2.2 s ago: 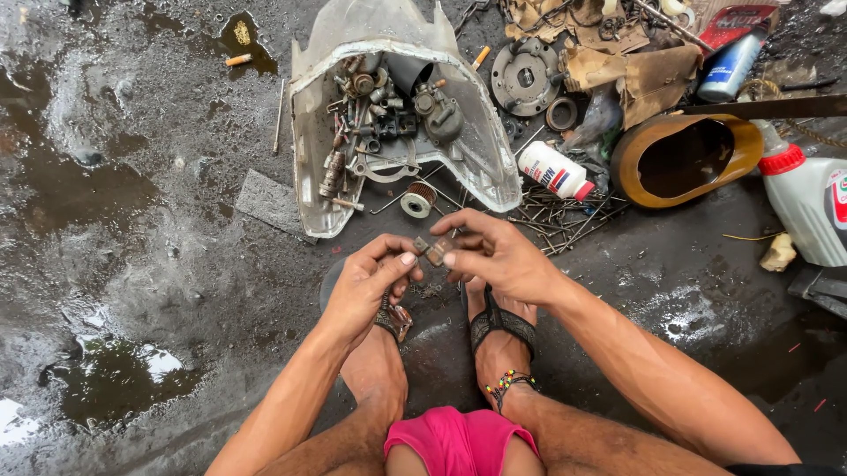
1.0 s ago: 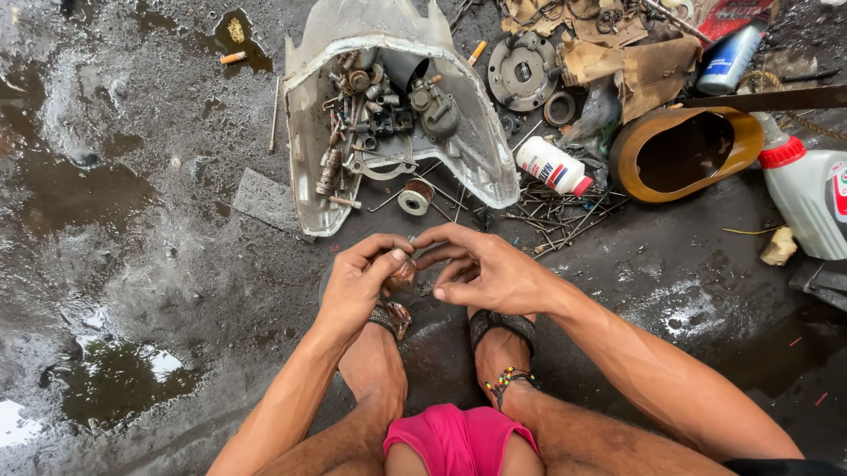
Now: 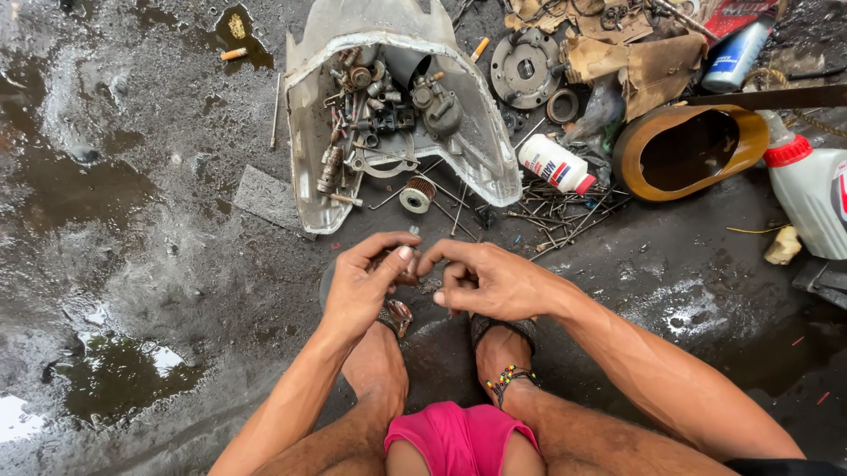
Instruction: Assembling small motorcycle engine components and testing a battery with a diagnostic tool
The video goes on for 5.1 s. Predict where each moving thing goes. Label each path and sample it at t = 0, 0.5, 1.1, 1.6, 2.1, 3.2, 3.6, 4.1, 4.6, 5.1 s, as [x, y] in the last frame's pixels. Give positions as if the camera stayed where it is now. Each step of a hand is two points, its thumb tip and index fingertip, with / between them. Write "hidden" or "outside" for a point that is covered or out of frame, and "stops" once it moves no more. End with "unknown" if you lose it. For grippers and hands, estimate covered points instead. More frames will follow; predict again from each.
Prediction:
small square copper-brown metal part: [406, 271] [402, 274] [414, 285] [424, 273] [434, 272] [426, 271] [428, 273] [433, 284] [435, 289] [402, 213]
small silver bolt-like pin: [413, 235] [416, 243] [425, 265] [439, 250] [439, 242] [442, 265] [448, 272] [443, 277] [450, 285] hidden
left hand: [410, 249]/[417, 240] [403, 248]/[414, 239] [414, 259]/[430, 251] [430, 287]/[429, 234] [441, 298]/[432, 247] [431, 291]/[437, 250] [431, 293]/[437, 249] [439, 306]/[443, 262] [438, 309]/[442, 265] [428, 323]/[415, 302]
right hand: [436, 297]/[425, 285] [444, 257]/[436, 218] [439, 271]/[425, 247] [446, 261]/[448, 243] [447, 250]/[445, 236] [450, 267]/[447, 261] [454, 275]/[451, 266] [450, 283]/[453, 275] [451, 293]/[455, 288] [457, 282]/[469, 275]

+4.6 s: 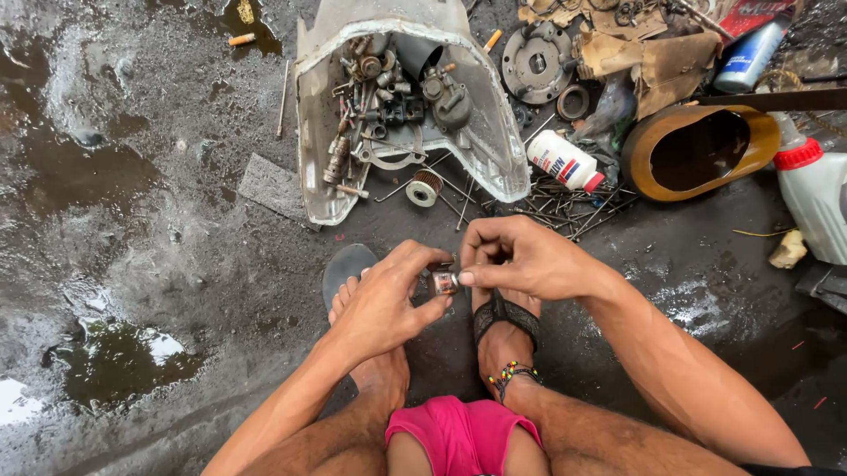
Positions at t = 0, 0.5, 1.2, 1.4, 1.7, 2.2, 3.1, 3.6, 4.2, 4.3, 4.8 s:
small square copper-brown metal part: [443, 282] [411, 204] [368, 98] stops
small silver bolt-like pin: [458, 279] hidden hidden hidden [451, 281] [454, 280] [445, 272] [445, 274] [441, 270] [440, 270] [447, 272]
left hand: [444, 303]/[449, 259] [433, 317]/[420, 295] [420, 265]/[421, 235] [428, 263]/[432, 250] [443, 272]/[451, 280] [445, 284]/[446, 275] [442, 279]/[448, 267] [444, 280]/[449, 267] [447, 276]/[451, 258] [450, 278]/[451, 257] [431, 278]/[443, 264]
right hand: [459, 287]/[463, 281] [465, 275]/[476, 269] [466, 275]/[464, 266] [464, 278]/[461, 283] [461, 275]/[456, 273] [452, 285]/[467, 279] [453, 276]/[462, 273] [453, 272]/[474, 286] [453, 266]/[479, 285] [451, 266]/[471, 279] [458, 282]/[463, 272]

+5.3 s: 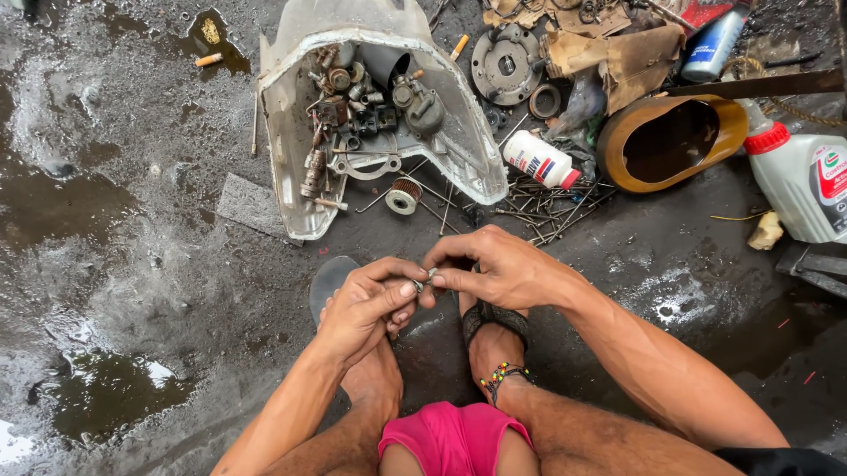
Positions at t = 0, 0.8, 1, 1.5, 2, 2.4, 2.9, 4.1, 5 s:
small silver bolt-like pin: [425, 279] [428, 271] [430, 278] [432, 273] [434, 276] [435, 277] [431, 284] [410, 267] [398, 257]
left hand: [414, 288]/[422, 274] [414, 288]/[422, 273] [416, 288]/[424, 274] [416, 290]/[422, 278] [418, 293]/[423, 283] [419, 296]/[426, 286] [421, 299]/[427, 290] [405, 266]/[410, 259] [391, 256]/[398, 248]
right hand: [433, 283]/[432, 285] [431, 274]/[415, 268] [432, 289]/[428, 284] [437, 278]/[430, 269] [436, 286]/[424, 273] [432, 290]/[426, 283] [434, 285]/[439, 298] [506, 267]/[509, 263] [470, 229]/[456, 212]

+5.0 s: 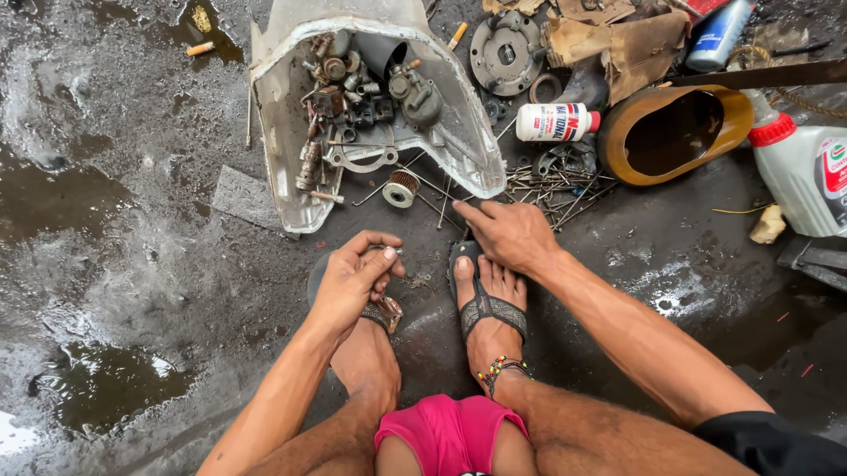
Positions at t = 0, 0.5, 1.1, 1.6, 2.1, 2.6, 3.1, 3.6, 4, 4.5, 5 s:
small silver bolt-like pin: [398, 251] hidden hidden hidden [468, 257] [449, 277] [447, 289] [446, 301] stops
left hand: [391, 251]/[398, 242] [375, 191]/[382, 144] [431, 284]/[439, 278] [436, 273]/[443, 268] [458, 276]/[469, 258] [449, 297]/[441, 279] [445, 297]/[434, 294] [449, 317]/[446, 297] [435, 285]/[437, 314] [433, 286]/[445, 312] [437, 284]/[449, 314]
right hand: [472, 223]/[457, 206] [475, 210]/[468, 201] [482, 197]/[493, 206] [503, 195]/[511, 180] [485, 256]/[481, 247] [470, 277]/[460, 265] [464, 279]/[454, 273] [463, 292]/[453, 286] [461, 291]/[451, 284] [461, 290]/[457, 287] [461, 291]/[469, 293]

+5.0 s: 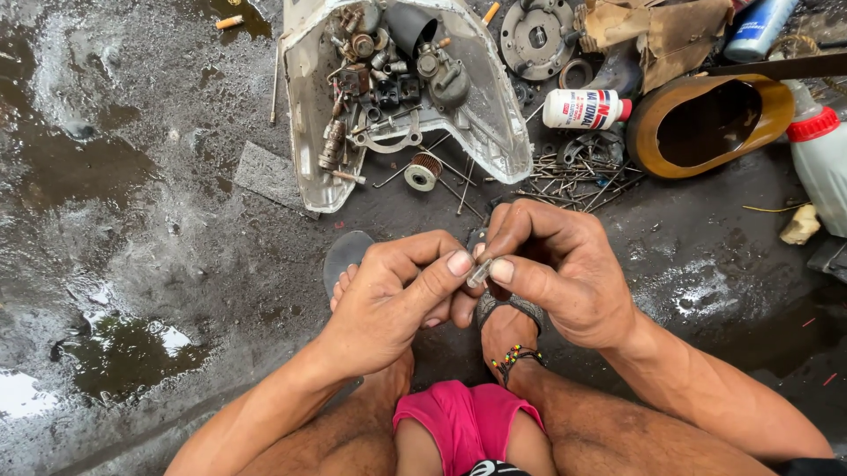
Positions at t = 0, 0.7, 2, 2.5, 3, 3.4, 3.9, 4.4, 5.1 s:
small silver bolt-like pin: [479, 272] [472, 264] [458, 309] [451, 322] [457, 292] [462, 299] [469, 307] [462, 278] [463, 283]
left hand: [467, 258]/[475, 290] [457, 272]/[456, 286] [456, 282]/[439, 309] [459, 290]/[423, 323] [442, 276]/[453, 262] [479, 314]/[484, 293] [473, 315]/[478, 289] [469, 293]/[468, 266] [465, 296]/[458, 274]
right hand: [492, 265]/[498, 269] [481, 266]/[472, 251] [459, 310]/[480, 315] [471, 323]/[459, 307] [470, 293]/[462, 285] [484, 296]/[470, 280] [480, 292]/[466, 281] [489, 278]/[482, 274] [490, 274]/[476, 268]

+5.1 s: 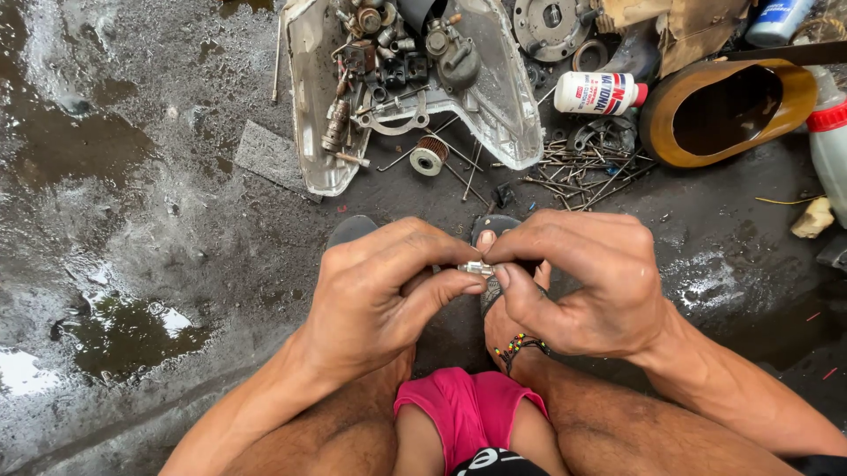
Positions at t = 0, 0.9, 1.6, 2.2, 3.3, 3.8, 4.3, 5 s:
right hand: [504, 260]/[490, 253] [491, 259]/[488, 256] [484, 264]/[482, 249] [485, 271]/[479, 263] [497, 264]/[486, 266] [494, 266]/[489, 265] [505, 256]/[497, 259] [495, 259]/[486, 262]

